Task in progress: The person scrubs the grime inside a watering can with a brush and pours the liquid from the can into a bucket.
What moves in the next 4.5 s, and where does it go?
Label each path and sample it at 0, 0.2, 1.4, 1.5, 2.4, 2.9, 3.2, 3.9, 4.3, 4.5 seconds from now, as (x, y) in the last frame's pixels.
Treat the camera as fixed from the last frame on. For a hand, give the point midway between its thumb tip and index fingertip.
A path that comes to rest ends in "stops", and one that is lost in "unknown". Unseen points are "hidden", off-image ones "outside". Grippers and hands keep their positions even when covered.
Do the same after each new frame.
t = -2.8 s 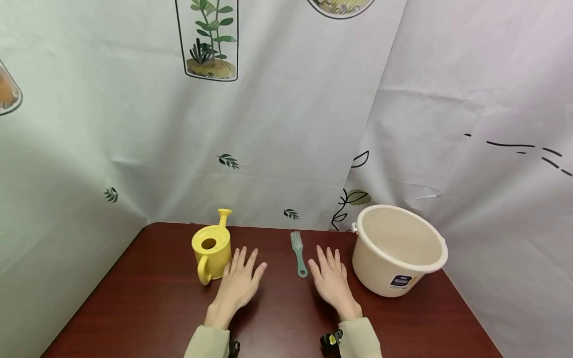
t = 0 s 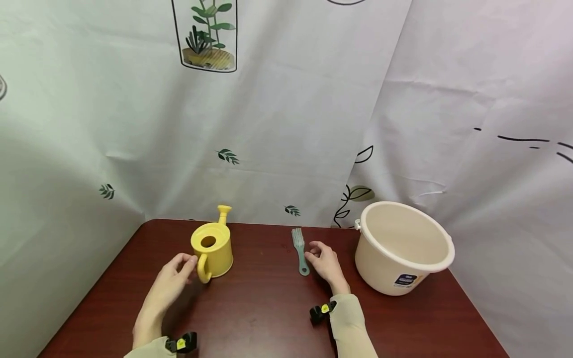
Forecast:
yellow watering can: (213, 248) (213, 248) (215, 247) (215, 247) (216, 246) (216, 245) (220, 244) (235, 242) (243, 243) (245, 243)
green scrub brush: (301, 251) (301, 251) (300, 252) (300, 252) (298, 253) (300, 243) (299, 238) (288, 236) (282, 242) (280, 243)
left hand: (190, 263) (194, 264) (206, 270) (206, 269) (203, 264) (204, 263) (207, 262) (223, 262) (234, 263) (237, 264)
right hand: (304, 252) (303, 254) (299, 264) (299, 265) (297, 268) (299, 258) (299, 249) (291, 250) (286, 254) (284, 254)

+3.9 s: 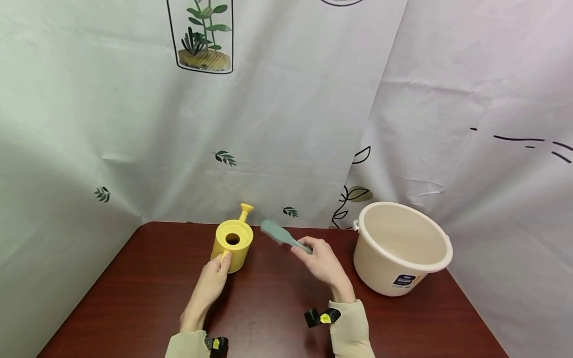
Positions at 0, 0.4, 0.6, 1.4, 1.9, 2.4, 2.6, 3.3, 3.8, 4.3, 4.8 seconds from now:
yellow watering can: (233, 244) (241, 245) (243, 245) (251, 244) (253, 244) stops
green scrub brush: (286, 238) (280, 243) (278, 245) (280, 243) (283, 244) (280, 246) (277, 246) (272, 251) stops
left hand: (221, 265) (232, 265) (235, 266) (245, 269) (250, 272) (252, 272) (252, 272) stops
right hand: (289, 251) (284, 256) (283, 256) (286, 242) (290, 240) (283, 246) (279, 245) (272, 250) stops

